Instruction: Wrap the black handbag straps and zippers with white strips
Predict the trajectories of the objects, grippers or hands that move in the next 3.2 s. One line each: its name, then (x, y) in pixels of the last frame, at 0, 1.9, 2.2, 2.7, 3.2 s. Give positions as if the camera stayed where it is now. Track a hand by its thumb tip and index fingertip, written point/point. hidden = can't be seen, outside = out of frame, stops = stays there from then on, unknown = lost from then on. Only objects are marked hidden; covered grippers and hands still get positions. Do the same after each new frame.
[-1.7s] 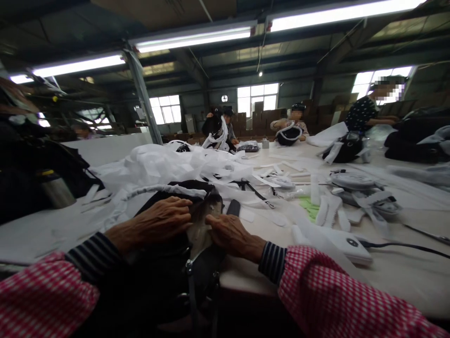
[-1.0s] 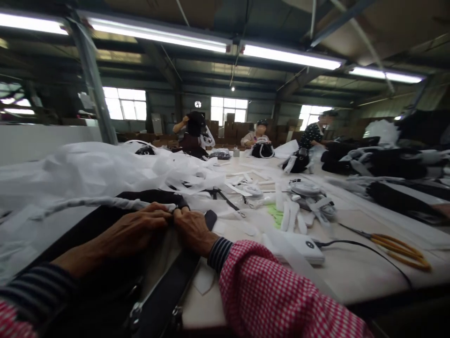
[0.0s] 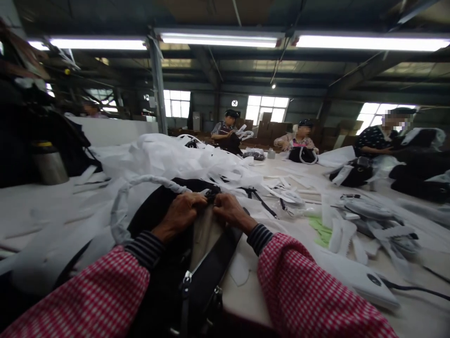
black handbag: (172, 249) (168, 247) (170, 242) (170, 230) (168, 239)
left hand: (198, 206)/(209, 206) (213, 233)/(209, 236) (212, 234)/(212, 237) (216, 233)/(211, 236) (219, 229)/(214, 234)

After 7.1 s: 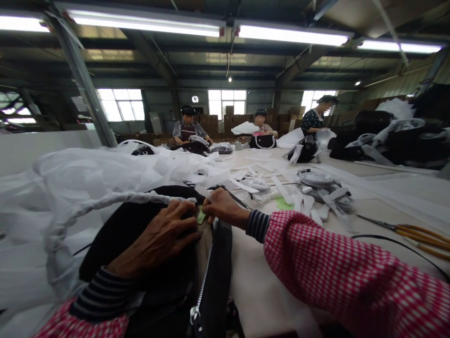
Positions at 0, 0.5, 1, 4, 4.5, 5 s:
black handbag: (158, 261) (158, 262) (160, 264) hidden hidden (156, 251)
coiled white-wrapped strap: (315, 178) (315, 178) (315, 178) (315, 178) (353, 189) (288, 194)
left hand: (199, 233)/(203, 231) (188, 217)/(183, 224) (187, 215)/(185, 219) unknown
right hand: (202, 212)/(203, 214) (194, 224)/(197, 222) (193, 225)/(196, 223) (332, 202)/(324, 189) (376, 178)/(368, 174) (306, 191)/(297, 180)

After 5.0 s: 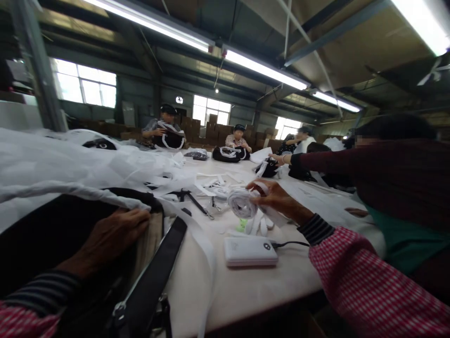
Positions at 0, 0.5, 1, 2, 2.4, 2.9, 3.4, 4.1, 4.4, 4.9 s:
black handbag: (88, 258) (82, 266) (81, 267) (92, 249) (97, 248) (100, 246) (96, 252) (79, 251) stops
coiled white-wrapped strap: (242, 204) (208, 221) (208, 223) (208, 223) (208, 223) (206, 223) (204, 210) (200, 203) (189, 211) (181, 231)
short white wrapping sleeve: hidden hidden hidden hidden hidden hidden hidden hidden (216, 207) (196, 195)
left hand: (147, 221)/(148, 224) (146, 221)/(145, 225) (146, 221)/(146, 224) (145, 221)/(146, 225) (145, 220)/(146, 225) (146, 221)/(145, 225) (146, 221)/(145, 224) (164, 225)/(173, 221) (202, 210)/(204, 205) (195, 202)/(191, 209)
right hand: (252, 201)/(248, 191) (215, 224)/(212, 212) (229, 195)/(227, 206) (216, 197)/(215, 195) (218, 197)/(216, 193) (215, 219)/(216, 213) (216, 203)/(216, 199) (213, 200)/(215, 197) (200, 203)/(202, 205) (207, 191)/(208, 189)

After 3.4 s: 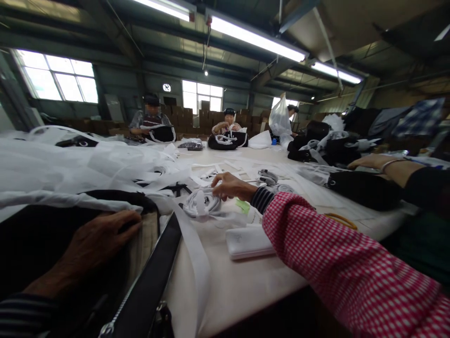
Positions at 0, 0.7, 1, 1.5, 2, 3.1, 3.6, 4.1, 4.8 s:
black handbag: (77, 265) (31, 279) stops
coiled white-wrapped strap: (202, 203) (196, 197) (184, 206) (177, 230) (172, 231) (169, 234) (170, 233) (177, 231) (175, 234)
short white wrapping sleeve: hidden hidden (213, 200) (188, 189) (181, 196) (174, 204) (170, 201) (177, 205) (176, 208)
left hand: (137, 221)/(138, 224) (155, 226)/(166, 220) (198, 205)/(200, 199) (188, 197)/(185, 204) (178, 207)/(177, 209) (172, 207)/(169, 209) (176, 195)/(171, 203) (173, 207)/(177, 205) (171, 201)/(176, 208)
right hand: (214, 195)/(213, 190) (209, 192)/(212, 189) (195, 197)/(199, 199) (200, 184)/(203, 181) (175, 202)/(182, 200) (171, 211)/(173, 208) (174, 214)/(167, 210) (192, 200)/(197, 201) (192, 204)/(195, 205)

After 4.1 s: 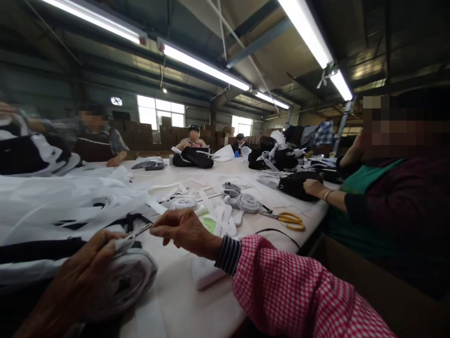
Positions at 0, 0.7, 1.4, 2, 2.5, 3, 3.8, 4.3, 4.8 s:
coiled white-wrapped strap: (123, 280) (113, 289) (108, 288) (117, 286) (113, 278) (114, 274) (151, 241) (157, 243) (161, 241)
left hand: (117, 249)/(123, 245) (112, 243)/(119, 251) (129, 243)/(117, 257) (127, 248)/(129, 249) (117, 239)/(116, 243) (120, 242)/(115, 243) (169, 209)/(162, 218) (166, 216)/(159, 222) (167, 219)/(159, 225)
right hand: (140, 236)/(150, 234) (140, 241)/(146, 239) (140, 234)/(147, 239) (148, 224)/(153, 229) (206, 201)/(204, 205) (197, 214)/(190, 217) (205, 209)/(203, 210) (211, 215)/(213, 218) unknown

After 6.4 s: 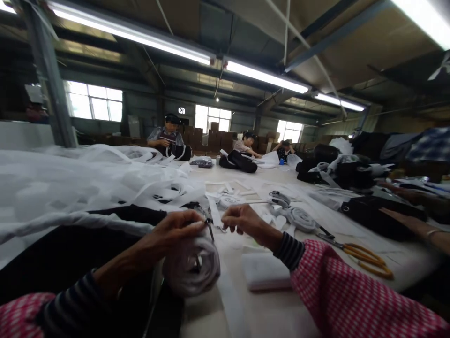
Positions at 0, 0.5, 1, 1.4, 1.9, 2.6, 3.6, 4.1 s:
coiled white-wrapped strap: (192, 264) (180, 252) (170, 243) (170, 249) (171, 252) stops
small white strip: (236, 245) (236, 245) (222, 238) (218, 238) (192, 248) (193, 233) (191, 228) (194, 227)
right hand: (223, 222)/(224, 225) (225, 219)/(224, 219) (219, 234)/(219, 237) (219, 233)/(221, 227) (195, 254)/(195, 237) (198, 243)/(190, 220) (194, 238)/(189, 222) (194, 239)/(192, 222)

